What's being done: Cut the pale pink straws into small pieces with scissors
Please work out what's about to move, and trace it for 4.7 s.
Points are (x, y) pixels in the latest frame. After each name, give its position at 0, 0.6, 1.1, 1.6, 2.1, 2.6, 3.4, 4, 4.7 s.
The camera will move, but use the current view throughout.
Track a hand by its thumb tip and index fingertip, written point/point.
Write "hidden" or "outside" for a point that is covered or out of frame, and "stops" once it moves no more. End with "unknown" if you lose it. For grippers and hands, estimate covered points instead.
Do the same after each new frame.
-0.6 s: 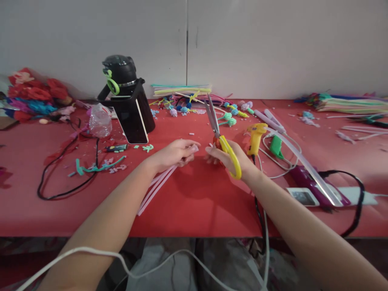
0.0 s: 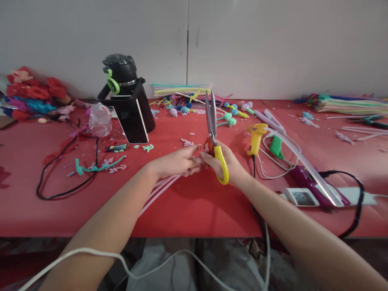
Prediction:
yellow-handled scissors: (215, 142) (218, 142) (215, 143) (218, 139) (217, 151) (214, 157) (215, 161) (216, 157) (215, 157)
bundle of pale pink straws: (168, 180) (167, 180) (167, 181) (169, 175) (155, 163) (158, 167) (161, 172) (165, 173) (164, 173)
left hand: (205, 161)/(205, 158) (205, 157)/(208, 153) (206, 164)/(204, 162) (205, 154)/(200, 166) (173, 122)/(172, 136) unknown
right hand: (199, 155)/(208, 153) (199, 154)/(206, 154) (196, 156)/(207, 156) (199, 149)/(211, 150) (206, 159)/(223, 166) (203, 164)/(223, 170) (205, 167)/(229, 175) (207, 164)/(227, 178) (207, 163)/(223, 173)

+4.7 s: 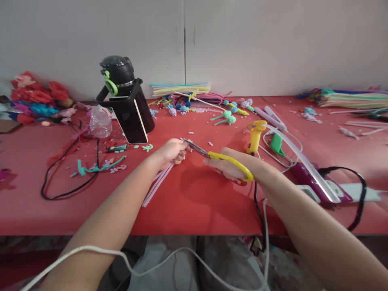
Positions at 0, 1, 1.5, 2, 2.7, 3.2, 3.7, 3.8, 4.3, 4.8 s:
yellow-handled scissors: (213, 155) (218, 145) (216, 139) (219, 138) (217, 151) (211, 157) (211, 159) (213, 158) (214, 152) (213, 154)
bundle of pale pink straws: (164, 172) (159, 171) (169, 177) (170, 175) (156, 164) (160, 168) (163, 169) (164, 170) (167, 169) (167, 168)
left hand: (189, 142)/(187, 150) (187, 143)/(188, 152) (199, 158)/(204, 146) (204, 154)/(198, 163) (172, 123)/(171, 135) (180, 129)/(179, 141) (187, 136)/(182, 145) (188, 137)/(184, 146) stops
right hand: (205, 161)/(221, 171) (208, 152)/(225, 169) (199, 154)/(209, 152) (201, 151)/(209, 148) (205, 159)/(224, 170) (199, 164)/(217, 171) (202, 166)/(223, 173) (204, 166)/(226, 171) (206, 159)/(226, 172) (207, 160)/(224, 166)

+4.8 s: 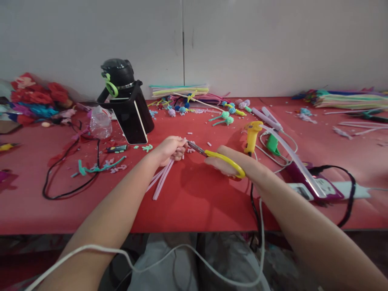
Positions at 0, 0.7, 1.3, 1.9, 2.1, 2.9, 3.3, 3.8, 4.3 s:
yellow-handled scissors: (211, 154) (213, 139) (214, 138) (215, 142) (208, 152) (204, 156) (211, 159) (211, 153) (209, 155)
bundle of pale pink straws: (167, 168) (169, 176) (170, 176) (163, 161) (160, 156) (163, 161) (165, 166) stops
left hand: (187, 140)/(186, 146) (200, 156)/(203, 153) (200, 159)/(203, 156) (182, 135)/(180, 146) (173, 124)/(172, 136) (181, 131)/(176, 143) (186, 138)/(183, 149) stops
right hand: (205, 160)/(221, 165) (197, 151)/(208, 153) (197, 151)/(209, 149) (201, 144)/(213, 158) (197, 158)/(213, 165) (194, 162)/(214, 167) (201, 166)/(224, 172) (205, 160)/(222, 174) (204, 162)/(219, 172)

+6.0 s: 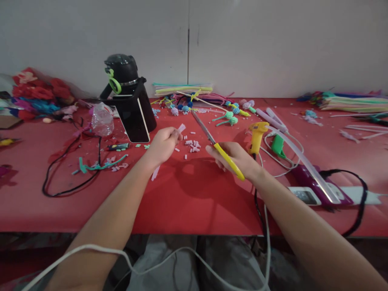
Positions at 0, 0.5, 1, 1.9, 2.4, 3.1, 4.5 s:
yellow-handled scissors: (216, 145) (211, 154) (215, 157) (214, 150) (212, 152) (223, 136) (211, 155)
bundle of pale pink straws: (166, 155) (167, 154) (169, 158) (167, 163) (167, 161) (174, 171) (170, 154)
left hand: (180, 131)/(180, 141) (181, 129)/(180, 139) (186, 133)/(183, 143) (186, 140)/(185, 144) (185, 140)/(183, 144) (201, 150)/(200, 160) (181, 129)/(182, 139)
right hand: (203, 151)/(219, 160) (200, 162)/(220, 165) (204, 163)/(226, 167) (208, 158)/(226, 171) (207, 159)/(225, 169) (200, 148)/(211, 155) (201, 162)/(222, 165)

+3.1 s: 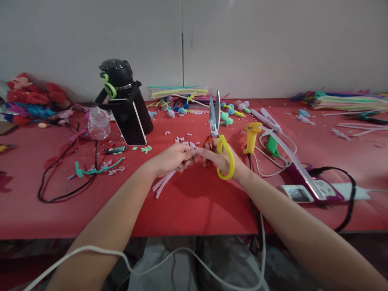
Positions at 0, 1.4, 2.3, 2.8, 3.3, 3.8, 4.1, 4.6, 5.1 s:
yellow-handled scissors: (218, 137) (206, 156) (214, 154) (212, 153) (213, 147) (215, 141) (213, 142) (213, 142) (218, 137)
bundle of pale pink straws: (170, 173) (166, 157) (169, 160) (169, 162) (166, 163) (175, 174) (175, 176) (174, 175) (186, 162)
left hand: (197, 152)/(196, 161) (177, 132)/(178, 141) (185, 140)/(185, 144) (183, 142)/(185, 146) (182, 143)/(182, 148) (203, 157)/(202, 169) (202, 166)/(202, 174) (201, 164)/(200, 172) (199, 155)/(195, 168)
right hand: (196, 149)/(207, 157) (197, 164)/(218, 166) (208, 162)/(222, 172) (206, 162)/(219, 171) unknown

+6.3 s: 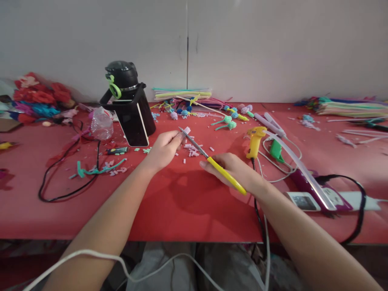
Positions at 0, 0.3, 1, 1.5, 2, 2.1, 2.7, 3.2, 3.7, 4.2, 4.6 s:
yellow-handled scissors: (210, 160) (213, 161) (211, 157) (218, 144) (217, 144) (217, 144) (212, 160) (209, 161) (213, 163) (214, 157) (213, 157)
bundle of pale pink straws: (175, 145) (171, 159) (170, 162) (176, 168) (178, 173) (179, 173) (167, 146) (173, 151) (173, 160) stops
left hand: (185, 134)/(182, 145) (187, 142)/(184, 151) (185, 145)/(184, 151) (196, 152)/(194, 161) (202, 164)/(198, 174) (203, 164)/(196, 173) (175, 131)/(176, 140) (185, 137)/(182, 147) (188, 146)/(185, 153) stops
right hand: (199, 167)/(220, 172) (203, 166)/(226, 177) (204, 165)/(217, 175) (204, 152)/(216, 169) (203, 160)/(209, 161) (202, 160)/(209, 161) (201, 168)/(220, 172) (199, 168)/(218, 172) (205, 171)/(226, 178) (208, 165)/(222, 174) (207, 166)/(222, 176)

